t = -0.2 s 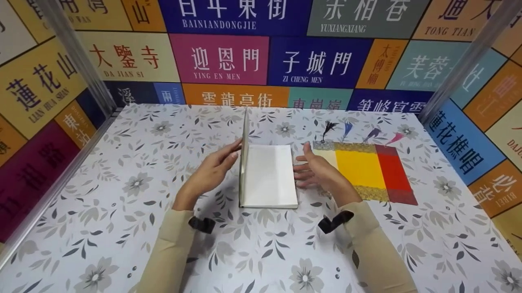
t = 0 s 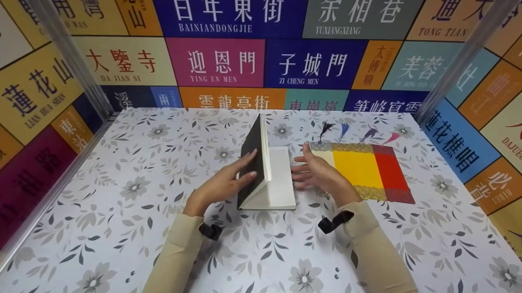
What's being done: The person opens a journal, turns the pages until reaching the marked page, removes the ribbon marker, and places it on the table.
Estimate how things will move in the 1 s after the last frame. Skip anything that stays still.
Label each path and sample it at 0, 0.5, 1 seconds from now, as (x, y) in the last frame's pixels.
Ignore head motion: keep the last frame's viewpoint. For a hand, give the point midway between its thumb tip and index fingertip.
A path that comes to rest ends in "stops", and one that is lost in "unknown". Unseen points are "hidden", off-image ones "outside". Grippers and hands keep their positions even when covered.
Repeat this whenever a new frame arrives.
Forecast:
left hand: (260, 156) (268, 179) (267, 182)
right hand: (303, 148) (297, 158) (293, 171)

